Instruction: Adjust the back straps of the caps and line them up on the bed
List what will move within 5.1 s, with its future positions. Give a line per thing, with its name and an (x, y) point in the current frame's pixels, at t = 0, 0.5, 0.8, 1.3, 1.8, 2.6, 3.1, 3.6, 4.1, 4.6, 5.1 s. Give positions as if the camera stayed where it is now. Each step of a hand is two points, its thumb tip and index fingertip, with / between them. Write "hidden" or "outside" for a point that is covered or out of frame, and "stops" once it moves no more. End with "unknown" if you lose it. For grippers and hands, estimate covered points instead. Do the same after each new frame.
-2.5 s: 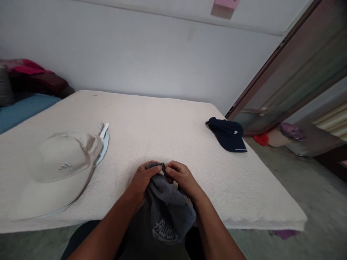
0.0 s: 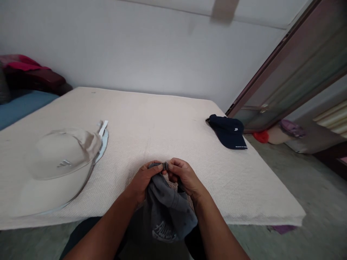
left hand: (164, 165)/(164, 169) (165, 167)/(164, 170) (166, 169)/(164, 176) (165, 169)/(164, 175) (167, 172)/(167, 173) (167, 173)/(165, 173) (169, 174)/(166, 175) (169, 175)/(165, 173) (168, 173)/(165, 172) (165, 175)/(164, 174) (164, 178)/(162, 179)
right hand: (169, 165)/(170, 169) (168, 169)/(169, 173) (169, 168)/(170, 171) (167, 170)/(164, 167) (176, 161)/(177, 159) (169, 170)/(169, 167) (169, 173)/(167, 171) (169, 174)/(168, 172) (167, 172)/(167, 172) (165, 173)/(165, 171) (166, 181)/(165, 175)

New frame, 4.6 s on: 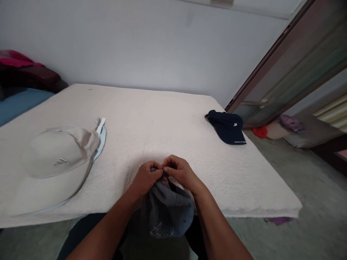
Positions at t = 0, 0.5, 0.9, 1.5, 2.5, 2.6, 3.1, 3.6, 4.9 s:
gray cap with white lettering: (168, 207) (168, 206) (168, 207) (167, 207) (170, 205) (170, 205) (170, 206) (173, 207) (150, 169)
left hand: (164, 171)/(163, 170) (162, 174)/(161, 175) (164, 170)/(162, 174) (164, 173)/(162, 176) (157, 171)/(157, 172) (160, 168)/(159, 172) (163, 170)/(158, 174) (166, 179)/(168, 173) (122, 144)/(125, 137)
right hand: (164, 169)/(163, 167) (165, 177)/(163, 171) (166, 175)/(165, 171) (165, 177)/(164, 173) (168, 173)/(169, 167) (168, 174)/(169, 168) (168, 175)/(168, 170) (176, 168)/(176, 164) (184, 161)/(180, 165)

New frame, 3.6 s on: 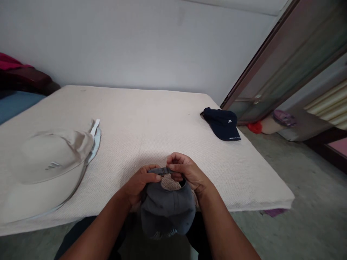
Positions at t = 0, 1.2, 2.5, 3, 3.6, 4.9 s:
gray cap with white lettering: (168, 206) (145, 169) (194, 109) (197, 124) stops
left hand: (161, 178)/(163, 173) (116, 145)/(119, 138) (134, 149)/(137, 144) unknown
right hand: (170, 167)/(170, 162) (179, 160)/(174, 164) (210, 122)/(214, 122) (214, 137)/(216, 138) (195, 155)/(195, 153) (195, 155)/(195, 153)

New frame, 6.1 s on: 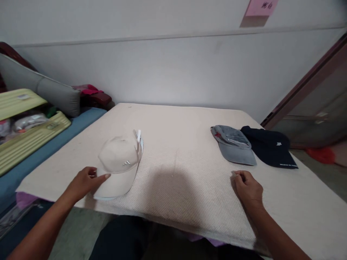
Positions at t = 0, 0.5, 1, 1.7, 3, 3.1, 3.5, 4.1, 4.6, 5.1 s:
beige cap: (117, 164) (142, 166) (173, 169) (186, 208) (190, 222) (190, 222) (191, 221) (191, 222) (190, 223) (190, 225)

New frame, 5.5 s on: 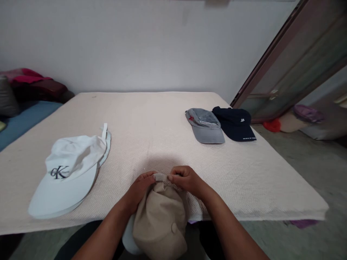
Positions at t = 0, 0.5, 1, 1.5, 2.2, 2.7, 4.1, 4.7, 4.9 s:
beige cap: (159, 219) (159, 220) (159, 221) (158, 221) (159, 223) (160, 225) (163, 225) stops
left hand: (160, 177)/(161, 180) (160, 177)/(161, 178) (162, 179)/(162, 180) (160, 179)/(165, 179) (164, 183)/(165, 182) (163, 185)/(167, 186) (165, 184)/(169, 183) (165, 186)/(166, 190) (165, 186)/(167, 189)
right hand: (168, 177)/(173, 183) (168, 176)/(174, 182) (165, 178)/(171, 184) (172, 170)/(168, 176) (169, 183)/(168, 178) (169, 184)/(167, 179) (168, 181)/(165, 179) (164, 185)/(166, 186) (163, 185)/(165, 185)

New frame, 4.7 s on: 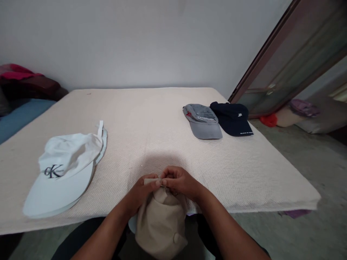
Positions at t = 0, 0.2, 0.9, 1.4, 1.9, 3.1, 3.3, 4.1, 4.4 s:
beige cap: (160, 222) (161, 222) (160, 214) (162, 203) (162, 212) (164, 191) (153, 176) (167, 118) (173, 116)
left hand: (162, 182)/(163, 185) (162, 182)/(163, 185) (151, 172)/(155, 175) (143, 162)/(157, 164) (150, 170)/(160, 172) (143, 166)/(149, 163) (129, 157)/(134, 151) (130, 156)/(135, 156) (132, 157)/(135, 157)
right hand: (161, 181)/(163, 182) (160, 181)/(162, 181) (164, 173)/(162, 179) (177, 165)/(174, 166) (174, 169)/(171, 170) (186, 148)/(182, 151) (182, 153)/(173, 159) (177, 135)/(183, 139) (178, 135)/(181, 136)

